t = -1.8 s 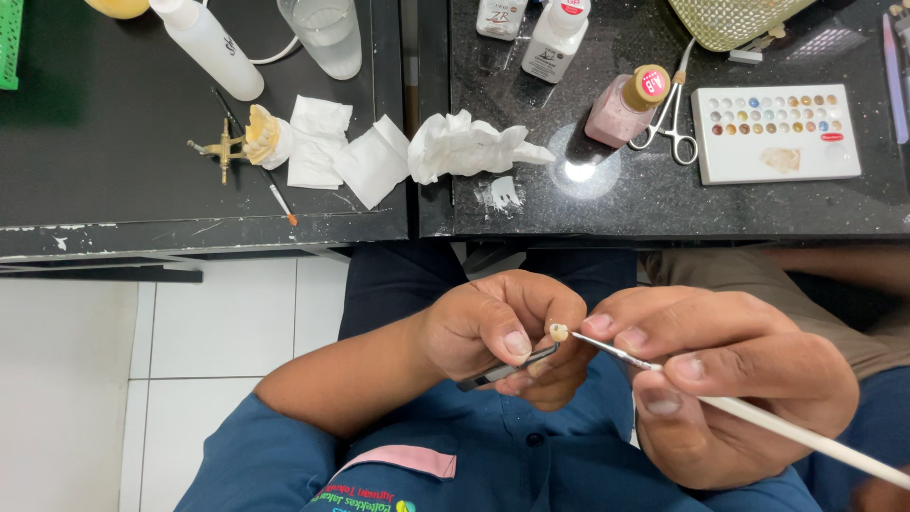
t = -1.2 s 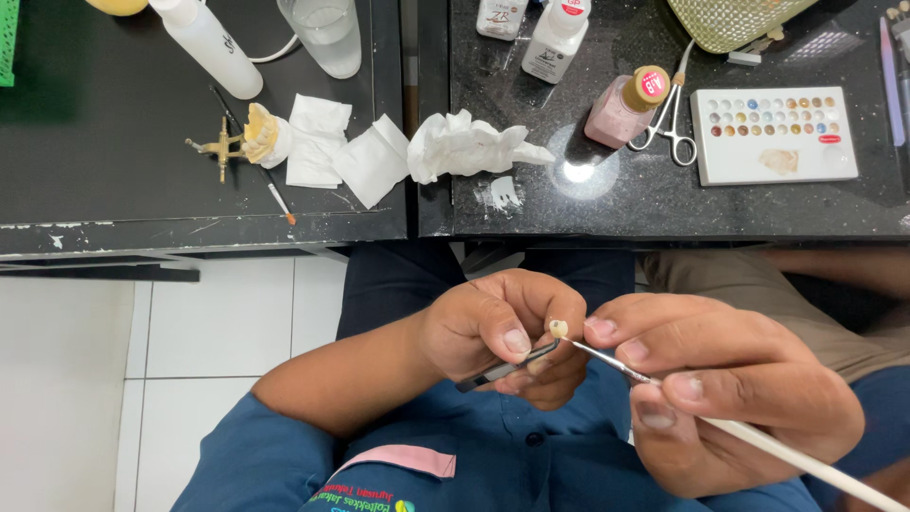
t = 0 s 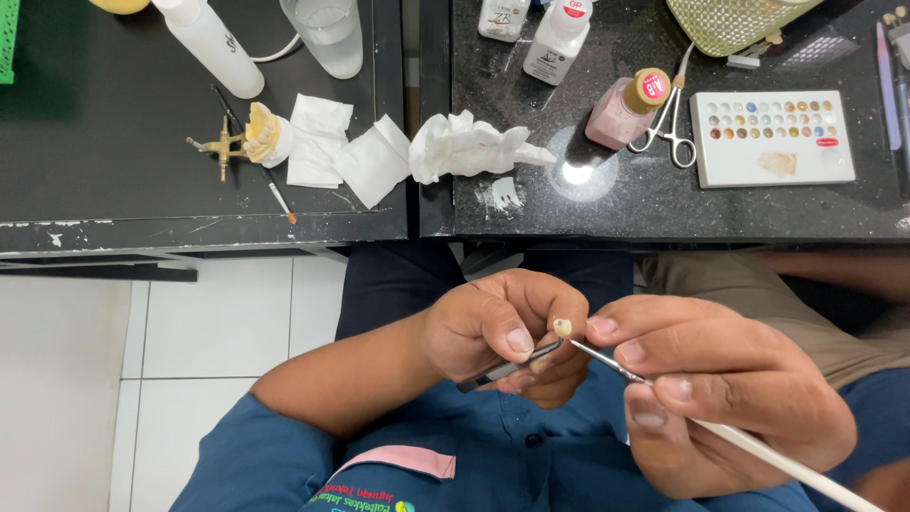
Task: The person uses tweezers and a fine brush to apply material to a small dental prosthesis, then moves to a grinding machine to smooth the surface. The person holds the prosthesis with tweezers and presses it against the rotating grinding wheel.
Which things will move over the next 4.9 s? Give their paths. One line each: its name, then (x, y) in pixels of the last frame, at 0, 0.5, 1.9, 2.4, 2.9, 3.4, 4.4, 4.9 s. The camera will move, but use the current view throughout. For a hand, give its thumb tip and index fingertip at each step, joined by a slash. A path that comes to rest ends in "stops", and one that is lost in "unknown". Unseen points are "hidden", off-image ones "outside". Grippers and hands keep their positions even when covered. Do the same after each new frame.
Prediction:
small tooth-colored dental crown: (562, 329) (563, 329) (566, 330) (567, 336) (570, 340) (570, 342) (567, 338) (605, 336)
slim steel tweezers: (508, 367) (509, 368) (511, 366) (511, 370) (513, 372) (513, 373) (515, 373) (578, 343)
fine brush with white handle: (732, 435) (736, 433) (738, 429) (741, 427) (746, 420) (745, 419) (763, 428) outside
left hand: (517, 339)/(527, 364) (517, 343)/(527, 365) (519, 340)/(530, 362) (520, 347)/(533, 363) (523, 350)/(537, 363) (519, 351)/(535, 366) (522, 351)/(530, 368) (576, 366)/(574, 353)
right hand: (639, 380)/(675, 367) (647, 384)/(678, 369) (652, 381)/(679, 367) (660, 380)/(687, 364) (671, 378)/(694, 361) (670, 375)/(696, 356) (672, 383)/(702, 369) (871, 385)/(880, 346)

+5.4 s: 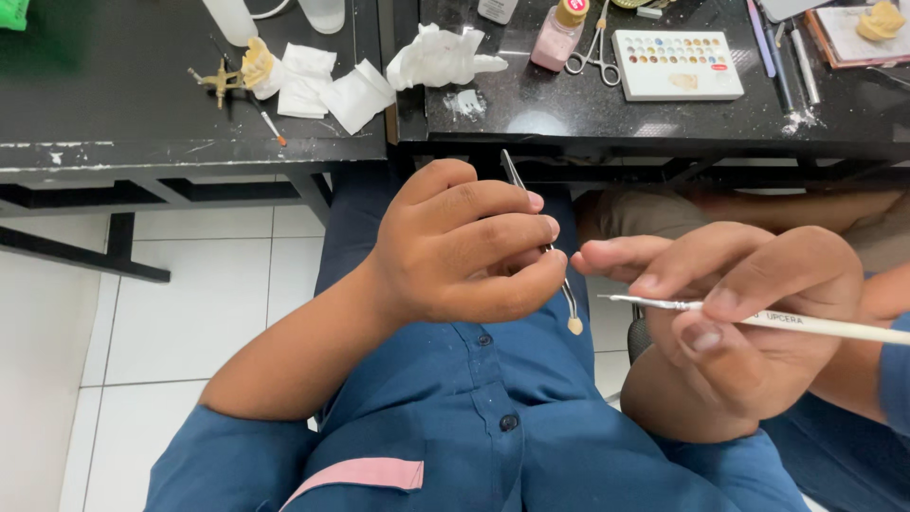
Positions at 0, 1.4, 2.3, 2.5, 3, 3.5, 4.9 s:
small tooth-colored dental crown: (574, 326) (573, 333) (572, 327) (571, 325) (573, 324) (574, 317) (572, 286)
slim steel tweezers: (545, 242) (532, 231) (528, 230) (526, 228) (526, 229) (522, 227) (516, 213)
fine brush with white handle: (768, 319) (739, 354) (732, 345) (732, 356) (734, 348) (730, 343) (755, 284)
left hand: (539, 230)/(556, 265) (536, 253)/(555, 285) (524, 254)/(552, 281) (532, 253)/(552, 281) (526, 255)/(553, 284) (524, 248)/(546, 278) (518, 228)/(535, 250)
right hand: (701, 306)/(723, 291) (664, 347)/(674, 328) (655, 331)/(671, 330) (654, 330)/(675, 336) (656, 332)/(673, 332) (651, 323)/(672, 327) (713, 268)/(720, 271)

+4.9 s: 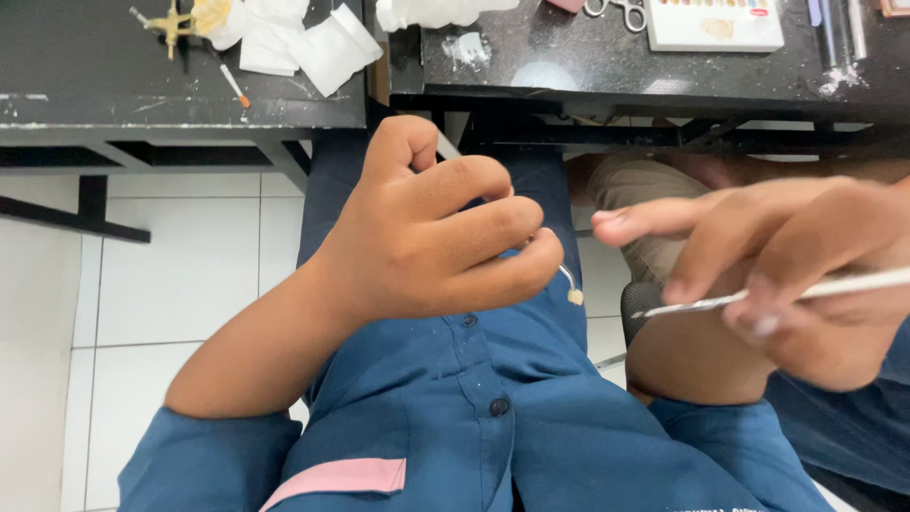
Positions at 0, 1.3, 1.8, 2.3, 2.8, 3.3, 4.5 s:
small tooth-colored dental crown: (576, 297) (448, 6) outside outside outside outside outside
slim steel tweezers: (509, 203) (471, 92) (528, 55) (534, 70) (533, 61) (530, 66) (553, 33)
fine brush with white handle: (796, 292) outside stops
left hand: (511, 220)/(531, 252) (463, 45)/(456, 57) (517, 12)/(504, 13) (529, 33)/(517, 32) (528, 29)/(517, 25) (526, 35)/(519, 28) (554, 1)/outside
right hand: (756, 281)/(767, 287) outside outside outside outside outside outside

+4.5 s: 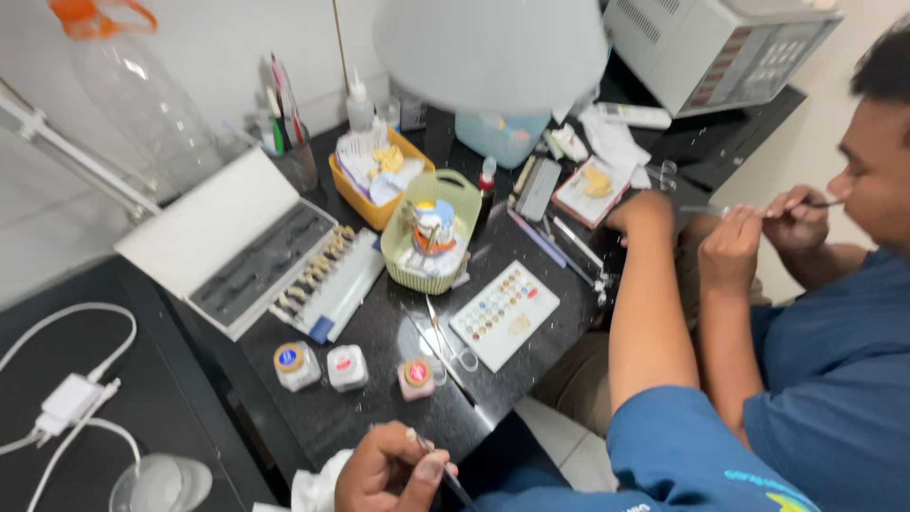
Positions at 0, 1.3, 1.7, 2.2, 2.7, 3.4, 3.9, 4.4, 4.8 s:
small tooth-colored dental crown: (411, 432) outside outside outside outside outside outside outside outside
slim steel tweezers: (448, 478) hidden hidden outside outside outside outside outside outside
right hand: (595, 219)/(619, 227) outside outside outside unknown

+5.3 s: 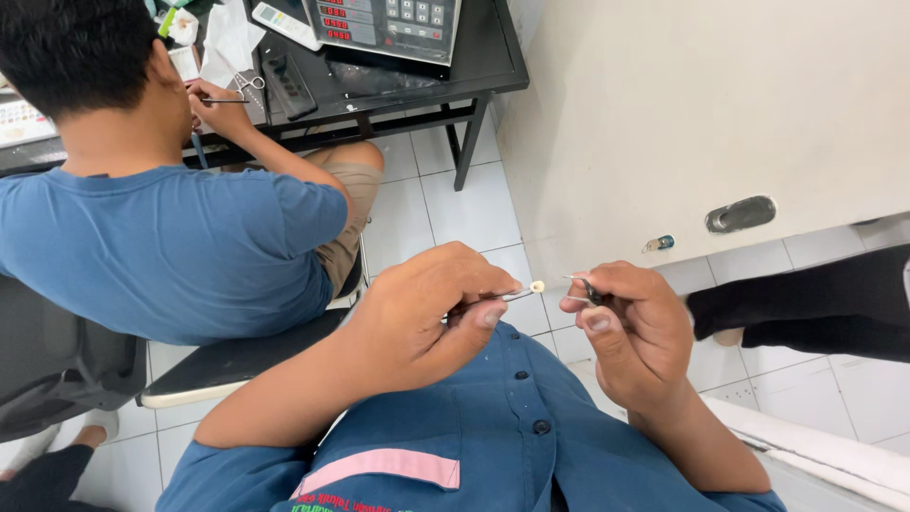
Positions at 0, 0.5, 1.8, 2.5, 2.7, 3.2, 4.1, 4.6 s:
small tooth-colored dental crown: (537, 286) (543, 285) (475, 233) (435, 41) outside outside outside outside
slim steel tweezers: (498, 299) (501, 293) (425, 235) (343, 159) (374, 151) (425, 224) (415, 193) (408, 34)
steel tweezers with bent tips: (589, 293) (586, 296) (516, 245) (456, 64) outside outside outside outside
left hand: (496, 303)/(507, 283) (497, 300)/(509, 275) (426, 243)/(428, 223) (350, 163)/(352, 161) (374, 152)/(379, 151) (425, 207)/(428, 209) (427, 189)/(425, 194) (427, 16)/(416, 37)
right hand: (591, 311)/(589, 281) (584, 313)/(587, 280) (514, 250)/(512, 230) (457, 72)/(457, 62) outside outside outside outside

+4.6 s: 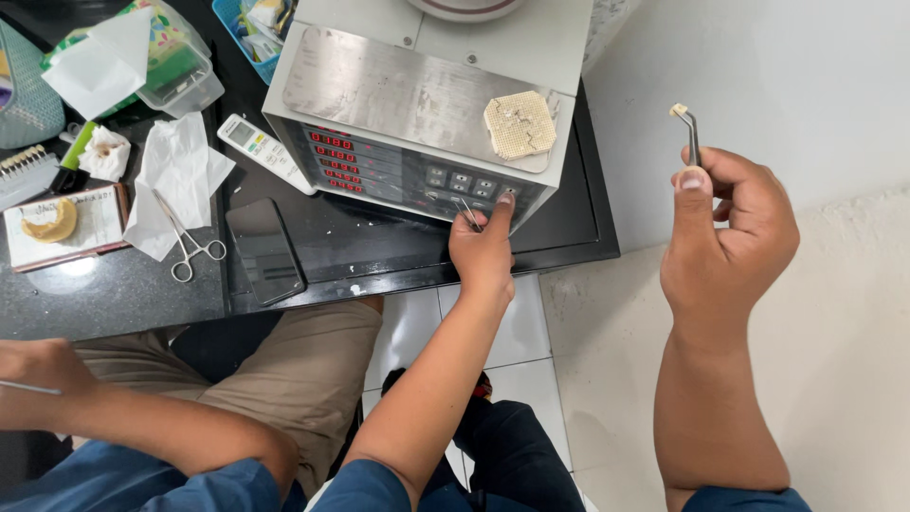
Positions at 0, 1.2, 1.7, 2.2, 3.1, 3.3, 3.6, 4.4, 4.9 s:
small tooth-colored dental crown: (678, 110) (608, 89) hidden hidden hidden hidden hidden hidden hidden
slim steel tweezers: (471, 216) (481, 213) (441, 245) (429, 251) (424, 262) stops
steel tweezers with bent tips: (694, 149) (630, 125) hidden hidden hidden hidden hidden hidden hidden
left hand: (507, 195)/(483, 221) (514, 198)/(492, 226) (472, 254)/(439, 263) (459, 270)/(428, 264) (447, 281)/(418, 275) stops
right hand: (691, 162)/(691, 163) (626, 140)/(627, 140) (566, 2)/(559, 9) outside outside outside outside outside outside

